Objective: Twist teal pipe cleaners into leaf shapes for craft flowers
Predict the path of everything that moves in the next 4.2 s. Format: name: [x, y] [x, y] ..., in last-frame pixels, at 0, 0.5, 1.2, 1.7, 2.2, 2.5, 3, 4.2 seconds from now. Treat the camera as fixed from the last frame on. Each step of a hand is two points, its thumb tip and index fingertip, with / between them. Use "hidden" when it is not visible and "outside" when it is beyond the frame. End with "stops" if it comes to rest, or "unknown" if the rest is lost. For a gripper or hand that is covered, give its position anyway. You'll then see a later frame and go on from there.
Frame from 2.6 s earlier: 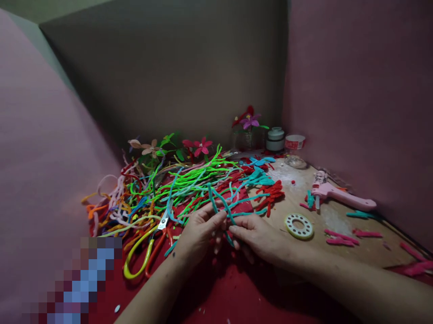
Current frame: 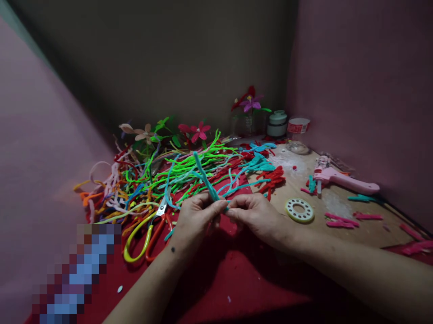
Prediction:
teal pipe cleaner leaf: [212, 192] [205, 191] [219, 195] [240, 181] [241, 176] [238, 178] [230, 195] [234, 220]
left hand: [227, 201]/[224, 209] [219, 192]/[214, 205] [224, 194]/[220, 203] [241, 209]/[243, 218] [242, 207]/[243, 218] [239, 206]/[241, 219] [232, 206]/[233, 205] [225, 221]/[231, 222]
right hand: [227, 213]/[233, 220] [226, 214]/[235, 221] [227, 211]/[233, 215] [234, 195]/[237, 200] [236, 195]/[239, 197] [237, 198]/[242, 202] [231, 213]/[243, 216] [236, 223]/[238, 226]

